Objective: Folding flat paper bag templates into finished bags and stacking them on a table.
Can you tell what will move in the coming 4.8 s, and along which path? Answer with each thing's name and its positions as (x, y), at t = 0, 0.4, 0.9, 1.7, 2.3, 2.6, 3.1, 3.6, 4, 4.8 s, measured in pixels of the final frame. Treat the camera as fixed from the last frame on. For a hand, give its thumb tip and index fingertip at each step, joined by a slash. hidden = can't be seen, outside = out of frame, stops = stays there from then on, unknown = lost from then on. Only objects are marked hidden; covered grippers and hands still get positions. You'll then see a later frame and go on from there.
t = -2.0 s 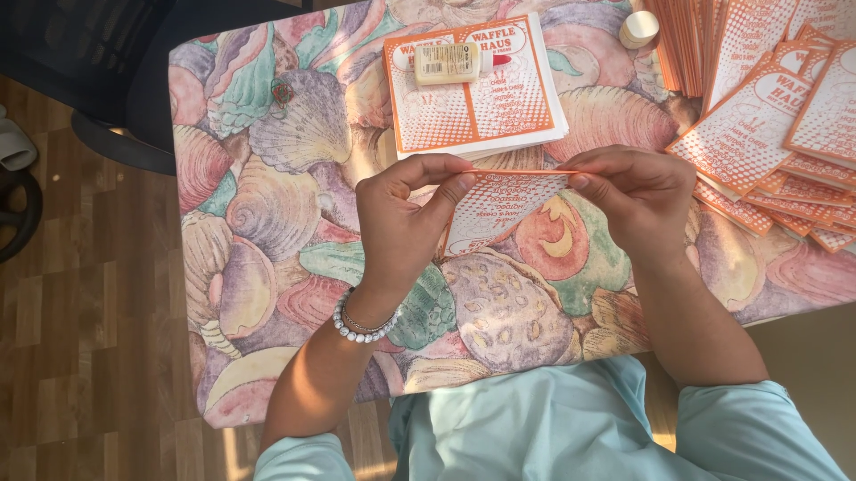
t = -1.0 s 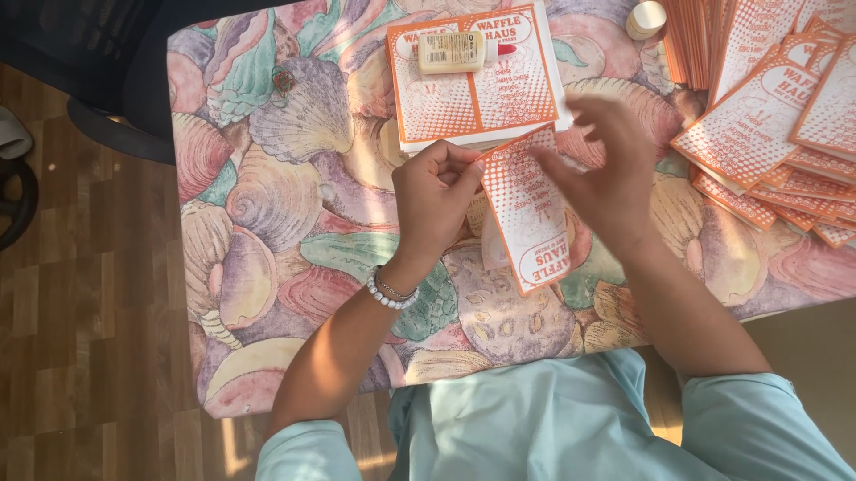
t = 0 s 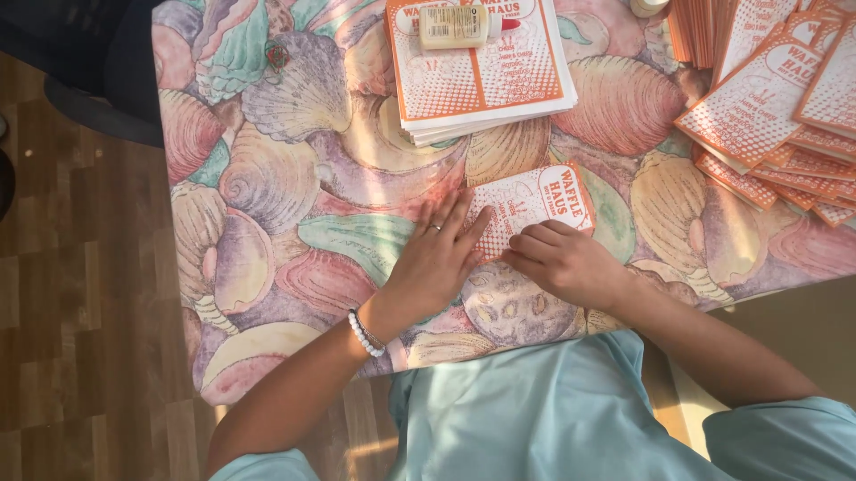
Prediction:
right hand: (509, 259)/(511, 257) (517, 250)/(511, 248) (563, 245)/(550, 244) (553, 243)/(546, 243) (512, 201)/(499, 192) (530, 181)/(519, 177) (560, 249)/(544, 242) (508, 202)/(486, 177) (581, 185)/(571, 181) (535, 194)/(515, 172)

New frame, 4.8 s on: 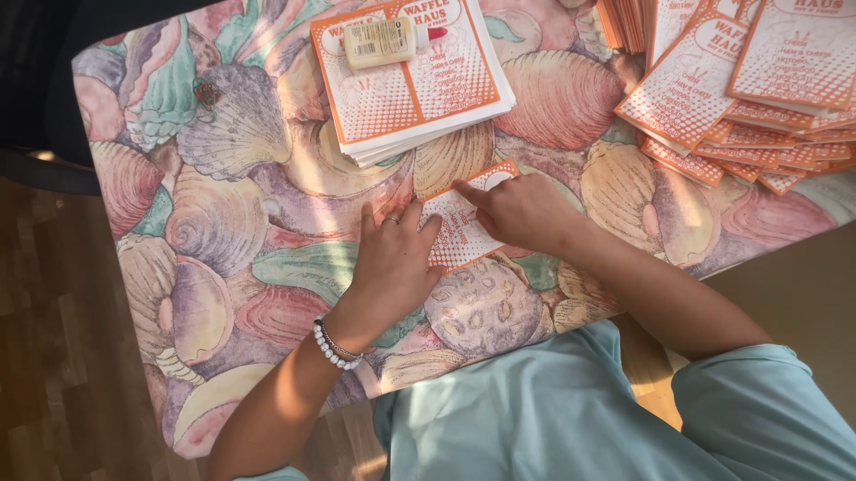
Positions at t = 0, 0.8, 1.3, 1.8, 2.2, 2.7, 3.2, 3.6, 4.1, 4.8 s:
folded orange and white paper bag: (465, 220) (542, 124) (789, 50) (754, 57) stops
glue bottle with red tip: (381, 41) (381, 41) (381, 41) (381, 41) (381, 41) (381, 41) (381, 41) (381, 41) (381, 41) outside
left hand: (440, 271)/(438, 220) (525, 161)/(500, 156) (393, 168)/(385, 127) (373, 128)/(373, 125) (363, 154)/(341, 131) (358, 119)/(352, 119) (363, 132)/(347, 132) (353, 119)/(349, 118) (330, 105)/(292, 55) (342, 79)/(309, 95)
right hand: (484, 201)/(463, 181) (551, 184)/(627, 96) (816, 12)/outside (386, 129)/(381, 123) (405, 76)/(412, 59) (391, 125)/(388, 116) (396, 103)/(398, 94) (389, 126)/(391, 118) (395, 102)/(378, 82) (420, 5)/outside

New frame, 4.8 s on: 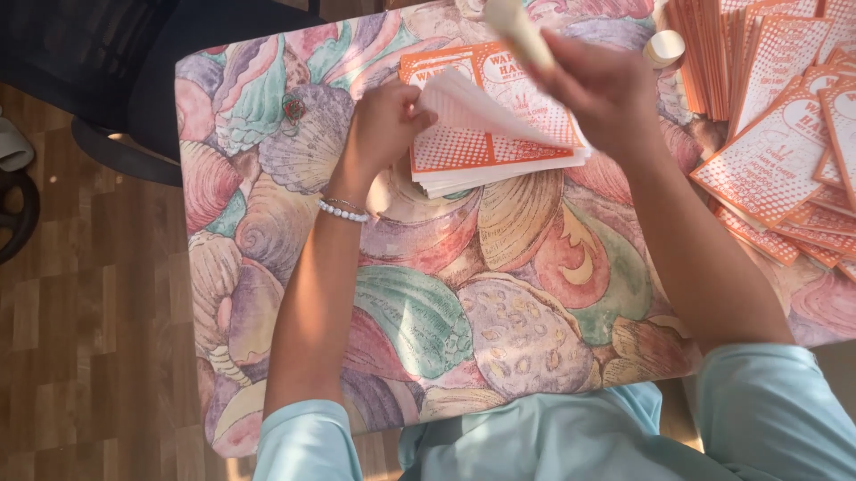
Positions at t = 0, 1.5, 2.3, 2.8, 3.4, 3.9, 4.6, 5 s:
glue bottle with red tip: (519, 32) (466, 77) stops
flat printed paper bag template: (492, 107) (504, 165) (501, 161) (501, 164) (502, 169) (509, 159) (495, 175) (544, 282)
left hand: (435, 114)/(403, 126) (413, 193)/(429, 189) (417, 193)/(429, 183) (419, 195)/(425, 179) (416, 193)/(430, 182) (413, 193)/(428, 185) (416, 192)/(423, 198) (442, 302)/(448, 289)
right hand: (539, 65)/(534, 37) (541, 183)/(564, 158) (549, 180)/(574, 154) (552, 180)/(577, 153) (548, 183)/(566, 162) (558, 189)/(572, 162) (482, 145)/(487, 133) (536, 207)/(530, 212)

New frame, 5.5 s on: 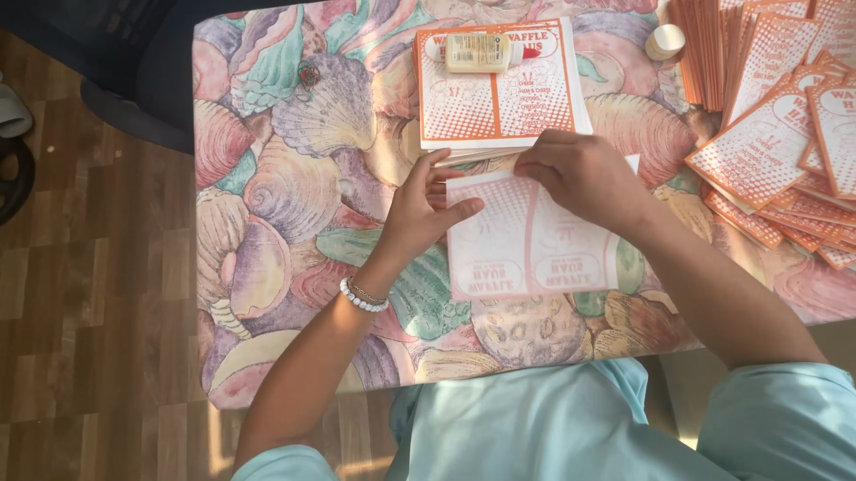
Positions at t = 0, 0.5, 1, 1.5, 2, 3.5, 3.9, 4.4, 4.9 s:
flat printed paper bag template: (534, 232) (513, 175) (517, 171) (515, 173) (520, 168) (520, 251) (519, 248) (514, 170) (512, 172)
left hand: (480, 204)/(447, 151) (432, 169)/(444, 171) (428, 179)/(437, 170) (428, 181)/(439, 177) (428, 180)/(436, 175) (446, 197)/(449, 198) (446, 192)/(450, 187) (421, 171)/(430, 166) (421, 178)/(435, 175)
right hand: (518, 166)/(518, 164) (552, 191)/(600, 116) (564, 182)/(593, 133) (566, 180)/(591, 142) (607, 171)/(685, 108) (490, 192)/(489, 183) (496, 184)/(493, 182) (582, 174)/(708, 66) (567, 180)/(579, 157)

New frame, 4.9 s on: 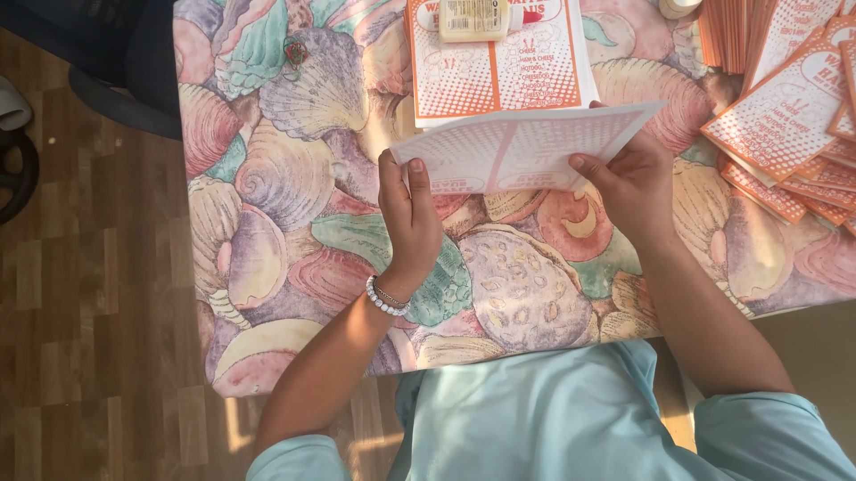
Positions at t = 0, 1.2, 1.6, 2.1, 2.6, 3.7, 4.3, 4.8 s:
flat printed paper bag template: (510, 152) (506, 153) (491, 163) (522, 243) (520, 241) (519, 236) (519, 237) (507, 172)
left hand: (410, 163)/(426, 160) (415, 166)/(423, 168) (412, 180)/(422, 184) (427, 196)/(428, 175) (442, 185)/(442, 185) (439, 184)/(441, 190) (434, 187)/(440, 180) (422, 166)/(431, 170)
right hand: (569, 159)/(582, 133) (554, 180)/(602, 111) (476, 118)/(482, 130) (482, 176)/(482, 176) (487, 178)/(480, 176) (512, 171)/(510, 171) (520, 168)/(503, 169) (552, 141)/(625, 42)

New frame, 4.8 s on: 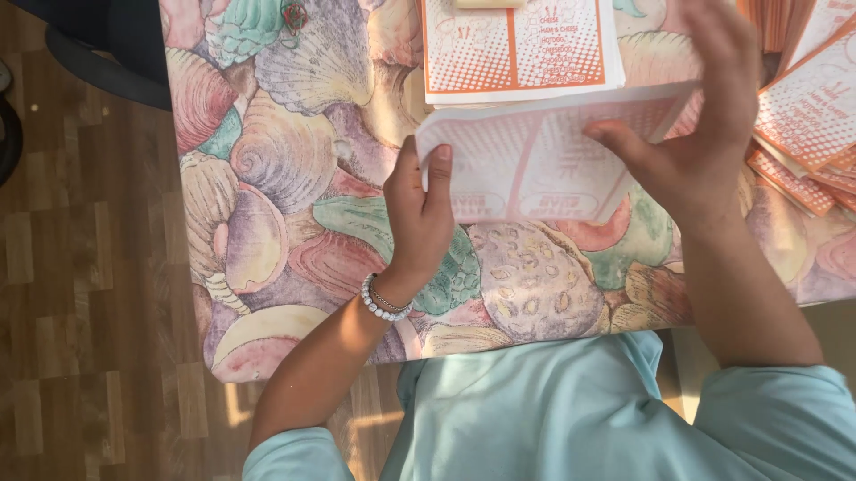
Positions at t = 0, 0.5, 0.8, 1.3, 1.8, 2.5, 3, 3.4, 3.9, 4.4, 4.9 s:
flat printed paper bag template: (534, 158) (528, 142) (533, 143) (528, 140) (514, 150) (552, 257) (533, 234) stops
left hand: (441, 149)/(449, 153) (422, 150)/(431, 164) (421, 158)/(438, 147) (422, 162)/(431, 147) (423, 156)/(436, 157) (450, 239)/(452, 257) (454, 173)/(458, 170) (450, 175)/(452, 175) (449, 175)/(448, 182) (455, 177)/(461, 181) (461, 185)/(451, 193)
right hand: (588, 126)/(685, 14) (598, 143)/(627, 85) (590, 145)/(625, 85) (590, 148)/(625, 83) (517, 179)/(557, 128) (551, 174)/(541, 175) (514, 167)/(507, 159) (514, 167)/(508, 163) (533, 160)/(532, 163) (540, 179)/(528, 177) (535, 184)/(513, 174)

